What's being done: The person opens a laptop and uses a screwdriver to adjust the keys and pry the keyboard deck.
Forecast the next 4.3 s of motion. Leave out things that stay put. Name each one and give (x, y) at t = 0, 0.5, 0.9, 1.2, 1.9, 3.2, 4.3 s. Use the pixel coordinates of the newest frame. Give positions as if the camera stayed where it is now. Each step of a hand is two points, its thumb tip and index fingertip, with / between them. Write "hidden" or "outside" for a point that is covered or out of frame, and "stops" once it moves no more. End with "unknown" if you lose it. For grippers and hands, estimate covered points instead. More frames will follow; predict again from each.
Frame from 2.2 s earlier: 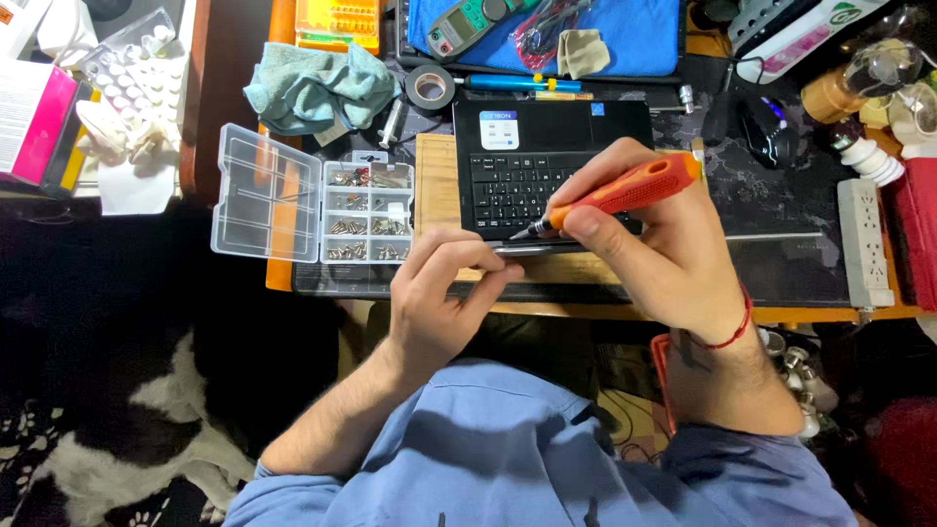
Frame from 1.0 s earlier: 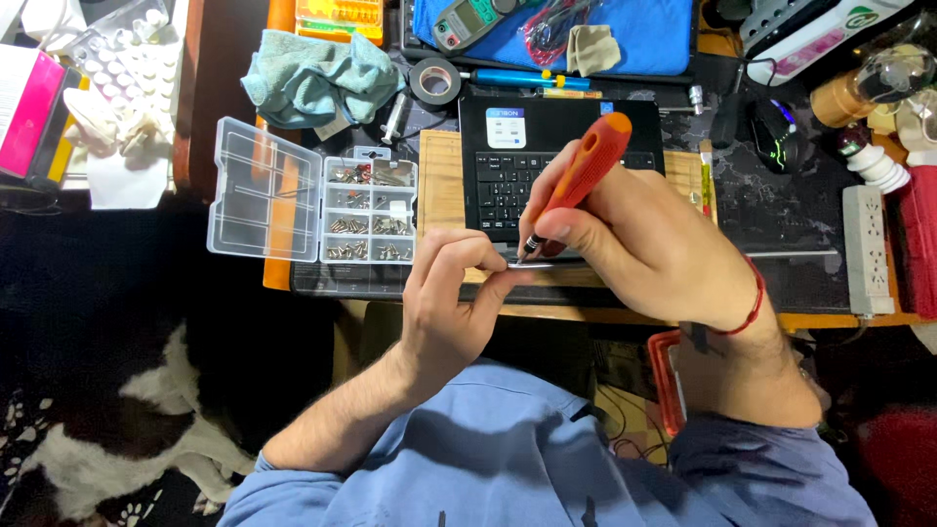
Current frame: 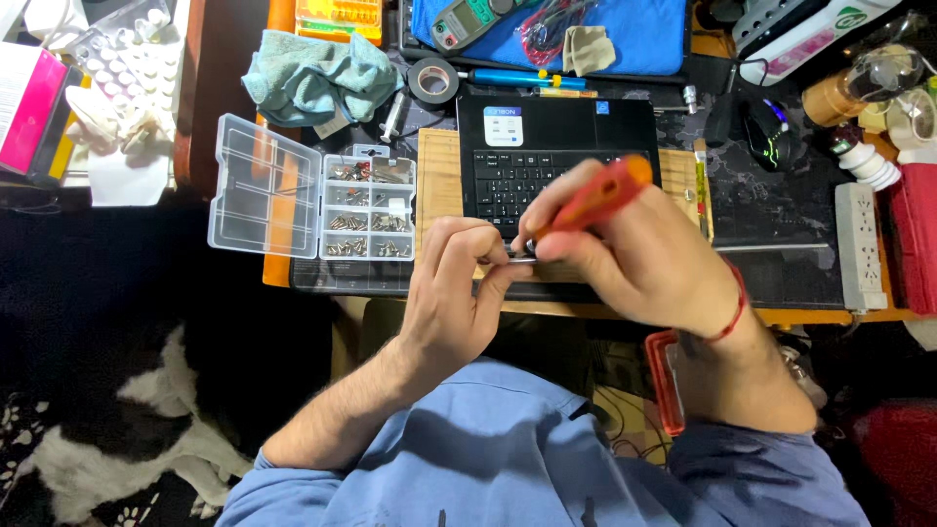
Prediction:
orange-handled screwdriver: (589, 202) (556, 172) (573, 244) (591, 238) (562, 210) (570, 194) (588, 330)
left hand: (516, 261)/(499, 256) (516, 263)/(497, 263) (501, 262)/(501, 253) (507, 261)/(499, 255) (512, 267)/(503, 255) (513, 274)/(497, 277) (498, 266)/(496, 266)
right hand: (539, 245)/(543, 246) (532, 214)/(525, 222) (528, 273)/(527, 243) (532, 273)/(536, 244) (532, 254)/(533, 244) (537, 230)/(530, 243) (522, 314)/(532, 285)

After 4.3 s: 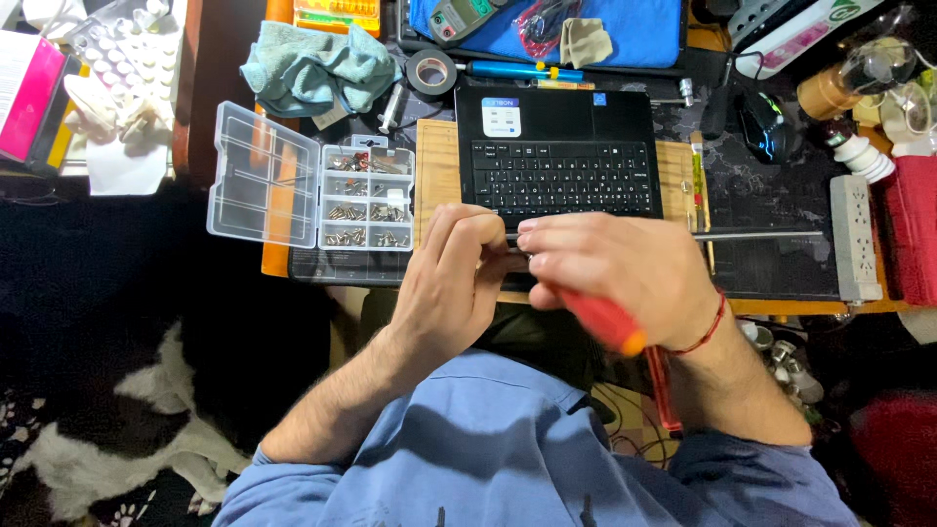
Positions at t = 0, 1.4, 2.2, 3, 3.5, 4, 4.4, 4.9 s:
orange-handled screwdriver: (589, 309) (671, 245) (681, 194) (667, 191) (652, 270) (722, 222) (718, 206) (693, 157)
small black laptop: (556, 167) (577, 171) (601, 177) stops
left hand: (498, 250)/(497, 248) (531, 245)/(507, 237) (559, 248)/(544, 252) (558, 250)/(546, 264) (541, 251)/(543, 250) (554, 244)/(542, 252) (547, 245)/(540, 251) (558, 252)/(540, 250)
right hand: (524, 295)/(533, 265) (610, 271)/(608, 236) (642, 219)/(620, 217) (627, 234)/(622, 226) (609, 270)/(605, 241) (662, 235)/(647, 224) (673, 226)/(651, 226) (656, 198)/(641, 200)

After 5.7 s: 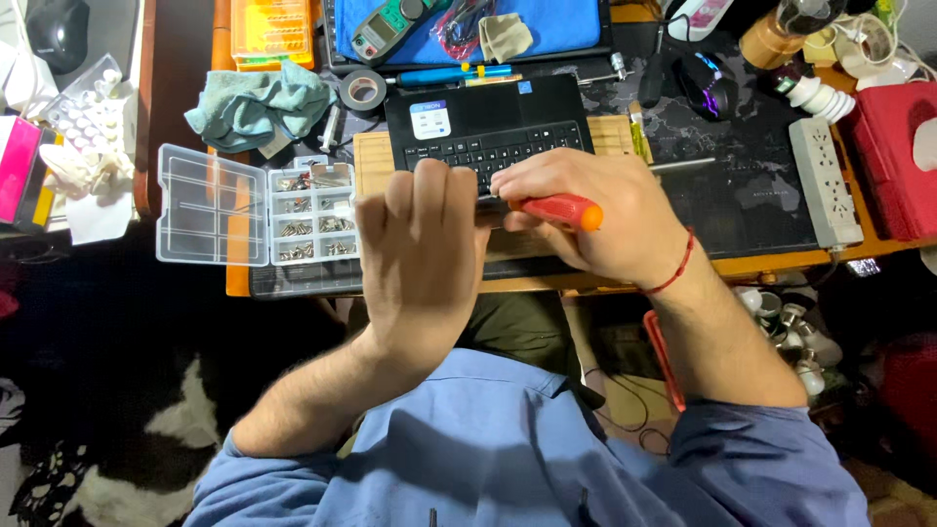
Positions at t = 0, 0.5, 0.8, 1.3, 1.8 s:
orange-handled screwdriver: (552, 211) (592, 149) (588, 138) (567, 202) (571, 262)
left hand: (474, 222)/(462, 211) (502, 209)/(477, 214) (503, 209)/(478, 212) (463, 202)/(479, 215) (484, 207)/(481, 210)
right hand: (508, 213)/(509, 197) (550, 176)/(539, 182) (549, 172)/(535, 168) (529, 215)/(527, 186) (537, 239)/(531, 217)

